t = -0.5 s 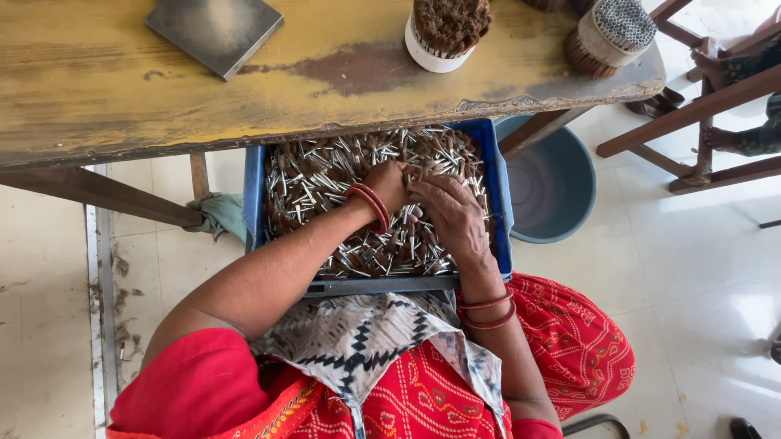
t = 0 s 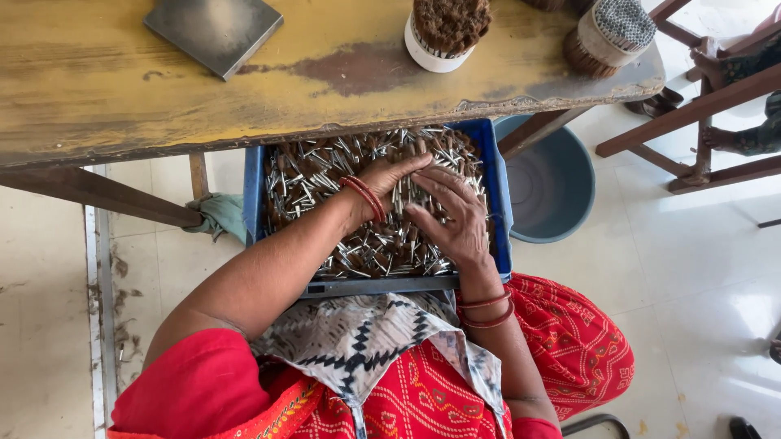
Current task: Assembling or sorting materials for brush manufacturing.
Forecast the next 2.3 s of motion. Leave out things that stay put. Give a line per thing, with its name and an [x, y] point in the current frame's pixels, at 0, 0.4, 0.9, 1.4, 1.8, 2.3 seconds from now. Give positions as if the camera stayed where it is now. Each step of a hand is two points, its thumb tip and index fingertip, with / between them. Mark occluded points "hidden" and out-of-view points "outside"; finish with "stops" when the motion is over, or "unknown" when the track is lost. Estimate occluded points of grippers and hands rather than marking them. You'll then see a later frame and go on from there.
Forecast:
handful of brown bristle tufts with metal ferrules: [409, 191] [420, 191] [416, 182] [417, 182] [411, 204] [425, 177]
left hand: [423, 160]/[425, 169] [429, 167]/[435, 160] [424, 151]/[433, 158] [436, 199]/[446, 172] [430, 178]/[440, 162] [441, 191]/[446, 176]
right hand: [417, 198]/[423, 171] [403, 215]/[426, 152] [432, 190]/[432, 174] [392, 217]/[412, 154] [389, 238]/[411, 153] [485, 215]/[470, 131]

